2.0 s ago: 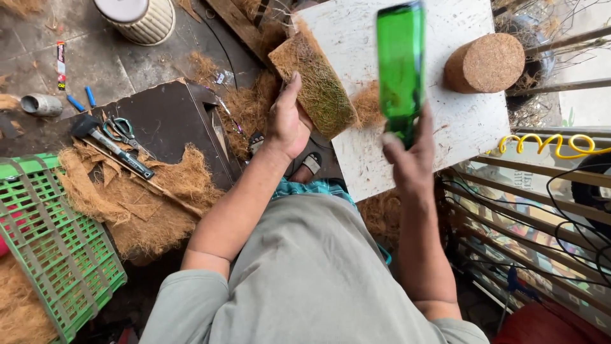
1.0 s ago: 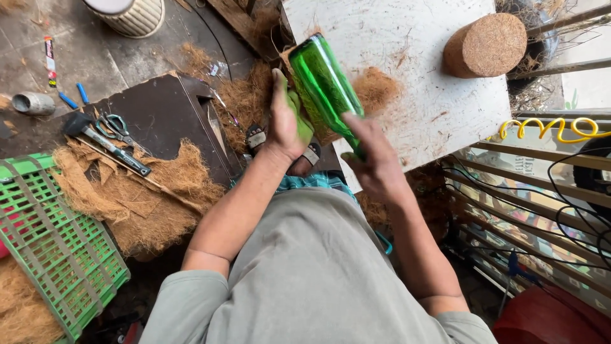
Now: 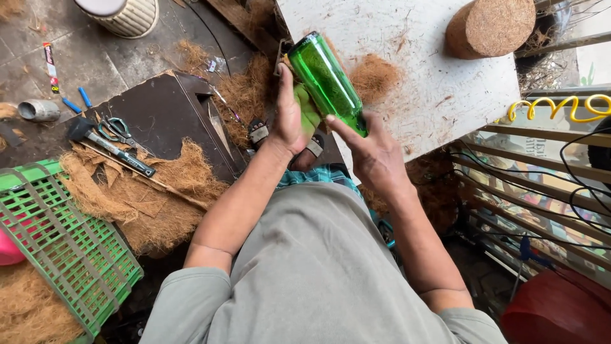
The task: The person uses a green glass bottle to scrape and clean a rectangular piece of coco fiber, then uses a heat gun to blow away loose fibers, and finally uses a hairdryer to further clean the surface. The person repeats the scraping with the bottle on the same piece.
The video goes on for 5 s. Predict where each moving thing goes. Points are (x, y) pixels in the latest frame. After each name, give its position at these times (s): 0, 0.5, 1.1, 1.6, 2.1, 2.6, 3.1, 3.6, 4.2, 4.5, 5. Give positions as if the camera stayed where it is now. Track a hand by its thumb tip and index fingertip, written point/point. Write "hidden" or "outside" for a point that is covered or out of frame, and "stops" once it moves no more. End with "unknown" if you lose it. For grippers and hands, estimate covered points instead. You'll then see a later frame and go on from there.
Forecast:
green glass bottle: (327, 84) (344, 83) (402, 64) (334, 92) (352, 94) (403, 71) (348, 84) (393, 78) (365, 96) (400, 95) (422, 90)
oval coco fiber pot: (307, 86) (310, 81) (331, 71) (333, 75) (350, 79) (328, 62) (329, 57) (335, 63) (350, 61) (340, 68) (333, 68)
left hand: (280, 68)/(326, 63) (290, 64)/(348, 64) (306, 61)/(337, 52) (292, 66)/(340, 68) (302, 59)/(359, 69) (323, 65)/(324, 56) (305, 60)/(345, 71) (325, 62)/(325, 59) (330, 62)/(358, 65) (328, 64)/(339, 60) (320, 70)/(322, 69)
right hand: (362, 139)/(332, 119) (351, 143)/(351, 109) (417, 108)/(424, 76) (372, 150)/(336, 131) (371, 149)/(358, 128) (416, 116)/(419, 87) (371, 139)/(344, 121) (397, 129)/(426, 98) (372, 145)/(388, 118) (398, 145)/(422, 109) (418, 139)/(419, 106)

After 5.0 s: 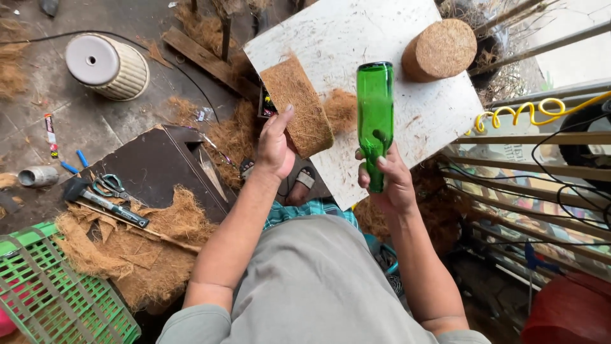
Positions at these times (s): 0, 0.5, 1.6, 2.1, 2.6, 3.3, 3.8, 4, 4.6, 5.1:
green glass bottle: (375, 117) (363, 105) (344, 96) (360, 85) (300, 117) (327, 93) (351, 89) (337, 94) (352, 92) (339, 95)
oval coco fiber pot: (297, 107) (285, 98) (284, 103) (289, 105) (280, 97) (288, 105) (291, 112) (286, 112) (290, 110) (293, 105)
left hand: (286, 111)/(288, 110) (276, 106)/(278, 110) (273, 107)/(276, 115) (276, 101)/(284, 103) (270, 103)/(283, 97) (284, 109)/(279, 117) (282, 116)/(284, 109) (282, 110)/(284, 114) (269, 102)/(278, 92) (288, 115)/(290, 107)
right hand: (380, 161)/(377, 131) (375, 141)/(372, 114) (361, 135)/(372, 101) (370, 129)/(381, 95) (328, 166)/(314, 134) (345, 132)/(356, 96) (364, 141)/(372, 104) (361, 128)/(361, 104) (359, 149)/(371, 108) (365, 131)/(364, 107)

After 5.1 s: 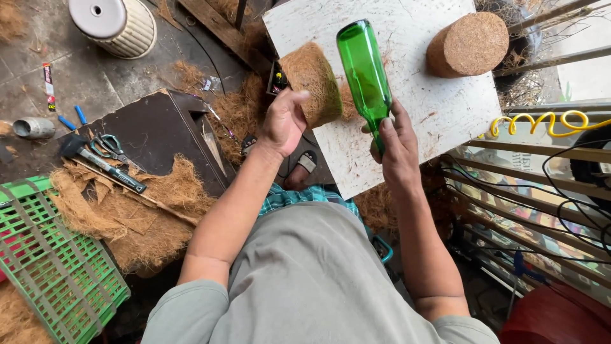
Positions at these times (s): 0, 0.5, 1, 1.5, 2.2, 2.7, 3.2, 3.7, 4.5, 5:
green glass bottle: (366, 78) (326, 100) (376, 76) (316, 97) (336, 83) (395, 84) (445, 75) (421, 88) (350, 110) (387, 91)
oval coco fiber pot: (311, 84) (291, 87) (293, 77) (296, 76) (298, 72) (306, 65) (338, 72) (348, 80) (350, 93) (340, 89)
left hand: (305, 94)/(308, 85) (274, 73)/(301, 70) (277, 77)/(282, 82) (291, 87)/(304, 96) (311, 100)/(300, 91) (278, 77)/(291, 63) (286, 92)/(299, 80) (358, 127)/(356, 99) (321, 87)/(342, 87) (336, 90)/(350, 87)
right hand: (389, 121)/(389, 95) (339, 155)/(356, 99) (392, 127)/(401, 95) (335, 150)/(327, 125) (348, 142)/(361, 93) (390, 142)/(392, 109) (394, 131)/(413, 95) (386, 104)/(389, 95) (362, 167)/(354, 141) (394, 142)/(416, 98)

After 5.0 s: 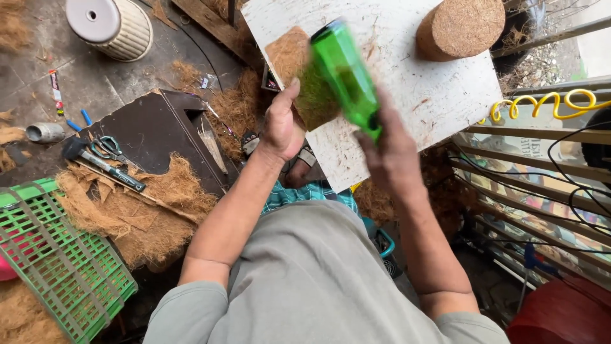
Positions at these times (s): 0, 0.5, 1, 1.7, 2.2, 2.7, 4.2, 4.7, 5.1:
green glass bottle: (347, 78) (436, 64) (432, 51) (426, 54) (416, 47) (348, 60) (356, 82) (418, 45) (357, 45)
oval coco fiber pot: (304, 78) (323, 62) (343, 54) (343, 76) (337, 54) (333, 53) (349, 48) (340, 40) (335, 33)
left hand: (299, 80)/(314, 76) (269, 59)/(299, 48) (289, 56)/(313, 50) (308, 55)/(338, 48) (326, 55)/(333, 52) (301, 12)/(346, 42) (328, 28)/(365, 51) (343, 38)/(323, 49) (339, 70)/(343, 73)
right hand: (360, 132)/(377, 83) (393, 113)/(405, 92) (389, 75)/(394, 70) (385, 99)/(400, 77) (407, 104)/(432, 80) (346, 128)/(372, 80) (352, 149)/(358, 109) (403, 98)/(445, 73) (367, 132)/(346, 80)

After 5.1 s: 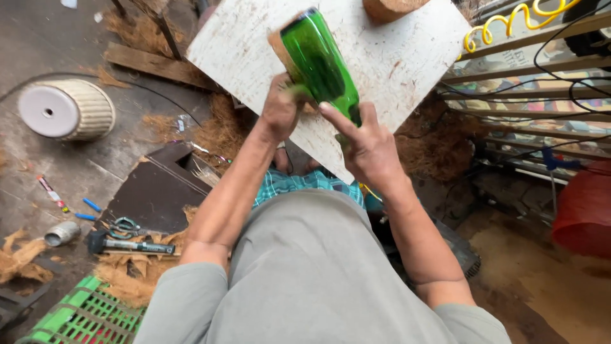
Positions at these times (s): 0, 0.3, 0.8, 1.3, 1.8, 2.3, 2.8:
green glass bottle: (321, 67) (394, 53) (324, 86) (350, 70) (414, 62) (423, 54) (422, 42)
oval coco fiber pot: (296, 65) (319, 79) (318, 68) (322, 73) (340, 59) (328, 63) (325, 71)
left hand: (313, 95)/(319, 98) (293, 55)/(321, 56) (272, 58)/(330, 75) (296, 60)/(334, 58) (316, 63)/(343, 55) (318, 75)/(342, 67) (324, 87)/(345, 77)
right hand: (363, 140)/(325, 106) (400, 112)/(426, 68) (344, 150)/(356, 105) (362, 135)/(378, 96) (363, 111)/(379, 99) (365, 100)/(384, 94) (367, 79)/(385, 75)

